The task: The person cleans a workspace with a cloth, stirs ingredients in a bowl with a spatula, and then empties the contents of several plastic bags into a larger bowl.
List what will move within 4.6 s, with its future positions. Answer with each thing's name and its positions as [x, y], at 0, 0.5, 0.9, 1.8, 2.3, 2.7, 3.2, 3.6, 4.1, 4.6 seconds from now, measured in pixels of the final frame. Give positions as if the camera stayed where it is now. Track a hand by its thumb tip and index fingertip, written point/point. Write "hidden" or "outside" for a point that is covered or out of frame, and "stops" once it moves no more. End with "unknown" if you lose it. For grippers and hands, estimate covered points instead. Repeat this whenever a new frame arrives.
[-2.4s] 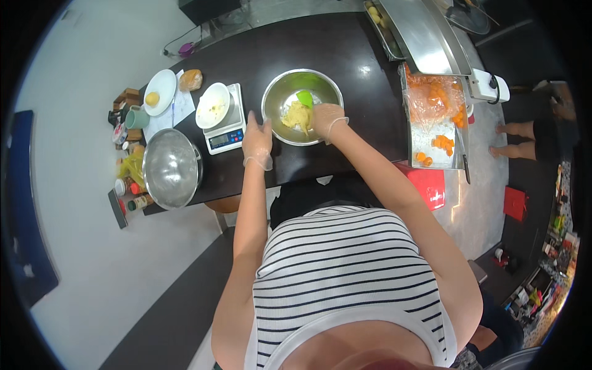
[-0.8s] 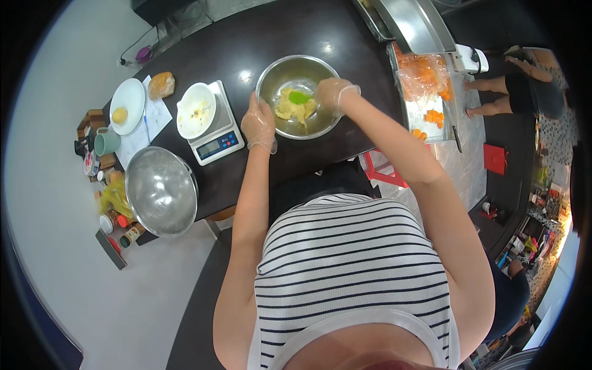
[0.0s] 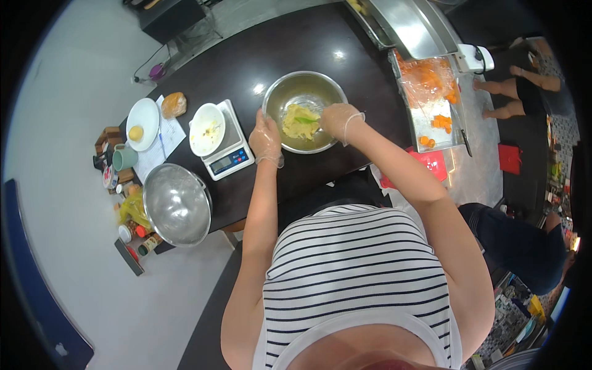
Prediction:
steel mixing bowl with yellow dough: [305, 112] [306, 112] [308, 112] [309, 113] [314, 113] [331, 116] [339, 102] [336, 58] stops
green spatula: [308, 120] [306, 128] [321, 126] [326, 112] [330, 113] [339, 97] [361, 51] stops
left hand: [270, 118]/[261, 111] [272, 120]/[263, 110] [272, 118]/[264, 110] [274, 118]/[266, 109] [280, 118]/[270, 110] [294, 113]/[285, 105] [295, 104]/[290, 96] [309, 79]/[306, 74] [309, 101]/[310, 97] [305, 109]/[308, 104]
right hand: [334, 134]/[332, 128] [332, 135]/[334, 132] [337, 130]/[343, 128] [342, 110]/[348, 112] [345, 121]/[346, 116] [364, 115]/[363, 110] [398, 116]/[403, 106] [435, 128]/[440, 122] [433, 122]/[436, 117] [428, 117]/[430, 112]

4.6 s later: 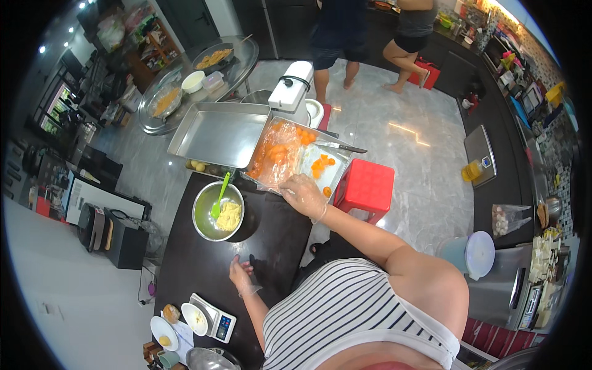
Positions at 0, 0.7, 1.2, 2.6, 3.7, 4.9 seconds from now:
left hand: [235, 262]/[237, 256] [229, 251]/[233, 247] [229, 248]/[234, 244] [215, 234]/[217, 234] [223, 344]/[228, 340] [181, 305]/[197, 312]
right hand: [286, 193]/[284, 187] [306, 186]/[306, 182] [309, 183]/[309, 181] [312, 197]/[314, 196] [252, 259]/[258, 252] [241, 308]/[246, 309]

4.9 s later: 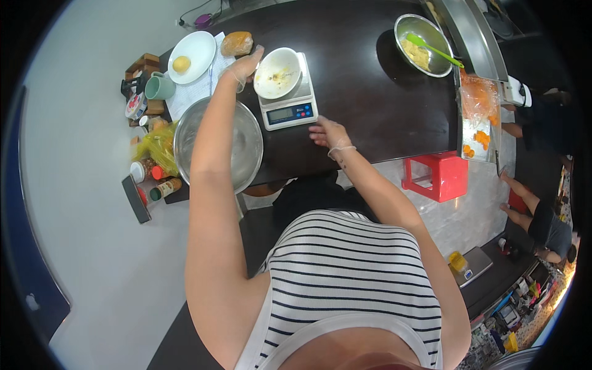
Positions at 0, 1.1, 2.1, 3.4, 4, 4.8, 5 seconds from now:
large empty steel bowl: [222, 145] [200, 145] [483, 221] [467, 316] [474, 308] [478, 322] [478, 322]
left hand: [262, 48]/[261, 71] [187, 173]/[182, 175] [487, 204]/[485, 195] [480, 305]/[479, 301] [489, 306]/[490, 302] [436, 343]/[437, 341] [438, 342]/[439, 340]
right hand: [319, 117]/[315, 122] [402, 154]/[395, 158] [451, 274]/[446, 269] [459, 332]/[456, 331] [457, 337]/[452, 334] [430, 341]/[427, 338] [430, 341]/[429, 338]

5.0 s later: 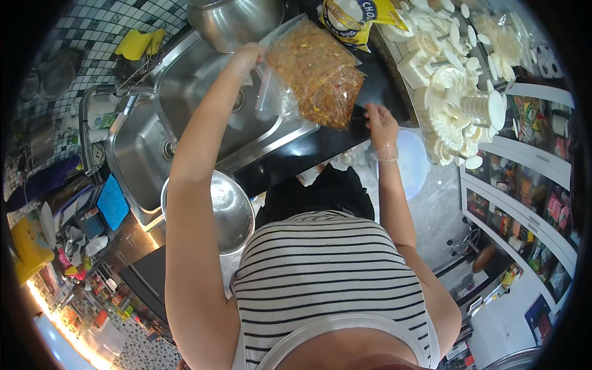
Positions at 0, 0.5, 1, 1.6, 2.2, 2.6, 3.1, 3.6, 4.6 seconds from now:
zip bag of light brown filling: [308, 55] [308, 90] [290, 116] [288, 132] stops
left hand: [266, 48]/[264, 53] [280, 128]/[279, 135] [274, 162]/[272, 168] [287, 175]/[283, 179] [285, 176]/[286, 180] [273, 180]/[274, 178] [272, 173]/[278, 174] [279, 172]/[282, 173] [264, 177]/[274, 179]
right hand: [369, 107]/[367, 107] [357, 98]/[361, 97] [342, 123]/[347, 123] [336, 126]/[346, 124] [282, 171]/[279, 160] [282, 180]/[285, 167] [282, 175]/[289, 174] [288, 173]/[289, 170] [274, 181]/[279, 171]

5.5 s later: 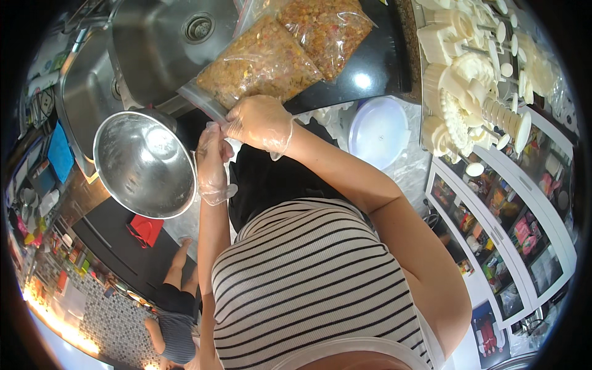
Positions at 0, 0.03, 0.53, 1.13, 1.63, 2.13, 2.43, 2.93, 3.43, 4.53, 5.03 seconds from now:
zip bag of light brown filling: [256, 68] [257, 69] [257, 70] [256, 68] [256, 72] [254, 70] [181, 90] [281, 72] [284, 73] [228, 101] [229, 103]
left hand: [213, 125]/[226, 131] [214, 126]/[225, 131] [220, 126]/[226, 122] [220, 121]/[230, 122] [226, 120]/[237, 121] [226, 124]/[237, 126] [199, 130]/[213, 139] [349, 84]/[341, 87] [353, 135]/[340, 138] [198, 146]/[207, 150] [198, 158]/[210, 167]
right hand: [226, 131]/[234, 123] [225, 131]/[234, 123] [237, 140]/[240, 132] [236, 136]/[237, 128] [234, 135]/[238, 129] [237, 122]/[245, 117] [221, 124]/[231, 113] [354, 74]/[354, 75] [360, 70]/[359, 73] [279, 87]/[289, 87] [293, 79]/[300, 77]

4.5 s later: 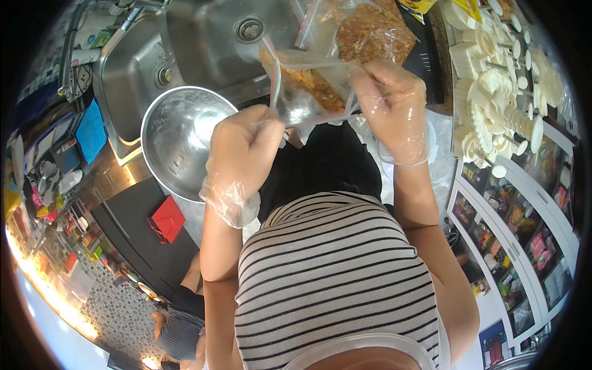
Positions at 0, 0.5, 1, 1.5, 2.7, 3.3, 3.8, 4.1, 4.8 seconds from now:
zip bag of light brown filling: [310, 85] [314, 85] [446, 68] [429, 61] [410, 74] [410, 73] [410, 75] [412, 77] [406, 83]
zip bag of reddish-brown filling: [370, 39] [370, 39] [366, 44] [358, 45] [352, 87] stops
zip bag of orange-brown filling: [384, 7] [384, 7] [384, 7] [384, 7] [360, 12] [355, 8] [355, 10] [355, 10] [355, 39]
left hand: [277, 121]/[279, 129] [278, 130]/[285, 141] [321, 19]/[307, 24] [316, 18]/[306, 29] [307, 23]/[298, 34] outside outside outside [314, 39]/[316, 44]
right hand: [356, 80]/[362, 82] [367, 76]/[370, 76] [486, 91]/[477, 98] [457, 78]/[451, 78] [412, 94]/[416, 102] [405, 98]/[411, 109] [408, 102]/[414, 112] [414, 105]/[420, 113] [411, 64]/[418, 67]

